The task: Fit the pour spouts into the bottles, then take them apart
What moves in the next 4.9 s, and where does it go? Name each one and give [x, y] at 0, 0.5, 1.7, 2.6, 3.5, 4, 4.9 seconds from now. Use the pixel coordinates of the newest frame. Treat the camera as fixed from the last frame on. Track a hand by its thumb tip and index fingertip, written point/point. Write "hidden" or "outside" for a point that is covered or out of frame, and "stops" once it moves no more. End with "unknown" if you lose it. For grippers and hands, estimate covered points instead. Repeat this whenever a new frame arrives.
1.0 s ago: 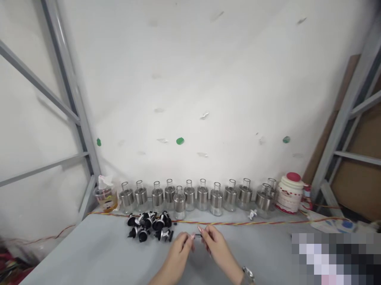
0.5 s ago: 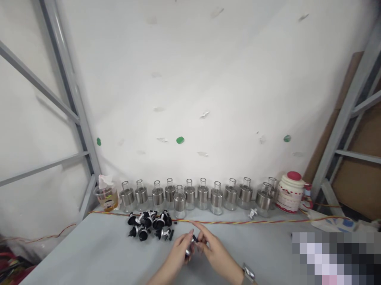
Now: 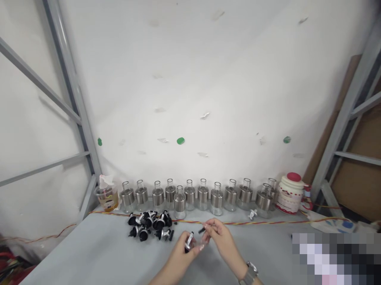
steel pour spout with black stopper: [189, 242] [194, 242] [195, 245] stops
left hand: [202, 247]/[195, 245] [197, 244]/[199, 247] [199, 248]/[204, 252] [198, 247]/[197, 254] [200, 248]/[200, 258] [200, 248]/[201, 259] [195, 239]/[199, 245]
right hand: [205, 223]/[206, 227] [197, 235]/[200, 239] [199, 239]/[203, 248] [200, 241]/[200, 249] [202, 239]/[200, 246] [204, 238]/[200, 246] [200, 234]/[202, 244]

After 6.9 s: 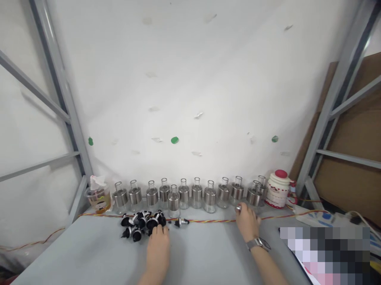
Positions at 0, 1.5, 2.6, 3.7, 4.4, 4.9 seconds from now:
steel pour spout with black stopper: [239, 209] [204, 225] [199, 228] [199, 230] [196, 232] [195, 233]
left hand: [160, 238]/[166, 232] [163, 233]/[171, 222] [160, 232]/[160, 218] [153, 230]/[154, 225] [137, 230]/[140, 224] [148, 218]/[150, 213]
right hand: [239, 210]/[239, 206] [201, 225]/[196, 217] [198, 230]/[194, 222] [198, 232]/[194, 224] [202, 234]/[194, 226] [202, 234]/[194, 226]

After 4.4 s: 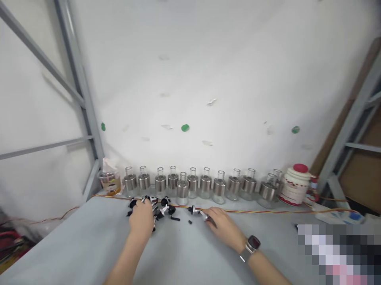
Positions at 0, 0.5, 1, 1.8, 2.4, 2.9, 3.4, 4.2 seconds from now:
steel pour spout with black stopper: [205, 216] [205, 217] [205, 215] [196, 213] [195, 218] stops
left hand: [145, 211]/[148, 207] [156, 201]/[157, 197] [166, 210]/[170, 203] [191, 211]/[190, 207] [197, 222]/[200, 212] [194, 222]/[201, 216] [197, 222]/[195, 204] [198, 226]/[196, 209]
right hand: [209, 221]/[201, 214] [209, 221]/[202, 214] [209, 218]/[202, 210] [197, 219]/[200, 225] [195, 227]/[200, 228] [192, 228]/[198, 227] [194, 228]/[199, 226] [200, 233]/[197, 229]

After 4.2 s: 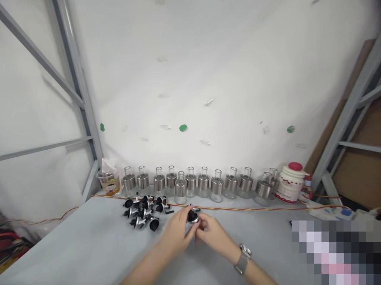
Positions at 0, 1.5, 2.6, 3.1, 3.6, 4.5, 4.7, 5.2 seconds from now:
steel pour spout with black stopper: [193, 217] [199, 214] [199, 223] [201, 220] [193, 219] [191, 221] stops
small black cap: hidden [188, 221] [187, 220] [185, 218] [189, 211] [189, 213] stops
left hand: [195, 224]/[194, 207] [185, 223]/[190, 214] [186, 222]/[190, 219] [184, 220]/[187, 217] [191, 212]/[191, 208] [190, 212]/[193, 212] [189, 210]/[195, 209] [194, 217]/[195, 214]
right hand: [197, 230]/[194, 227] [199, 217]/[197, 218] [196, 226]/[197, 223] [198, 222]/[197, 220] [190, 227]/[192, 225] [189, 228]/[189, 227] [189, 226]/[191, 227] [191, 224]/[192, 228]

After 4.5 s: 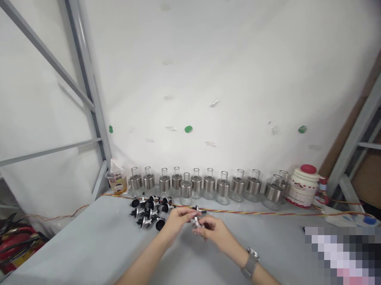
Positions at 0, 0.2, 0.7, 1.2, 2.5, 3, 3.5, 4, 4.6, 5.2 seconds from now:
steel pour spout with black stopper: [197, 222] [197, 222] [199, 224] [198, 223] [203, 222] [202, 219] [198, 223] [198, 233] [197, 230] [196, 224]
short black tube: [174, 214] [174, 214] [174, 214] [174, 214] [174, 214] [181, 211] [196, 217] [198, 222] [200, 227] [203, 221]
left hand: [196, 213]/[199, 213] [195, 212]/[201, 211] [200, 218]/[202, 215] [198, 216]/[201, 215] [173, 214]/[175, 210] [181, 213]/[184, 212] [199, 222]/[197, 222] [202, 229]/[203, 231] [202, 222]/[201, 228] [200, 215]/[201, 227]
right hand: [195, 230]/[195, 228] [196, 227]/[197, 228] [197, 226]/[198, 229] [197, 229]/[201, 228] [200, 220]/[204, 224] [200, 219]/[202, 222] [199, 232]/[193, 212] [207, 226]/[195, 223] [206, 224]/[202, 229] [205, 228]/[198, 230]

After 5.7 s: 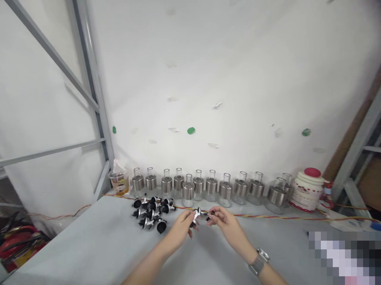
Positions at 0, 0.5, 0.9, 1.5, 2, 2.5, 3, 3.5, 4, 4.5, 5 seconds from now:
steel pour spout with black stopper: [196, 217] [194, 217] [198, 219] [199, 221] [199, 221] [199, 222] [200, 222] [202, 222] [203, 224] [203, 223] [202, 221]
left hand: [198, 213]/[199, 216] [199, 215]/[199, 218] [202, 221]/[203, 218] [203, 223]/[204, 220] [201, 223]/[203, 223] [203, 223]/[204, 223] [203, 223]/[204, 223] [201, 221]/[202, 226] [200, 219]/[201, 229] [199, 218]/[202, 226] [199, 217]/[200, 226]
right hand: [210, 213]/[210, 213] [215, 208]/[216, 210] [213, 212]/[211, 214] [209, 217]/[208, 218] [208, 218]/[207, 222] [208, 218]/[207, 220] [208, 218]/[208, 220] [207, 219]/[208, 221] stops

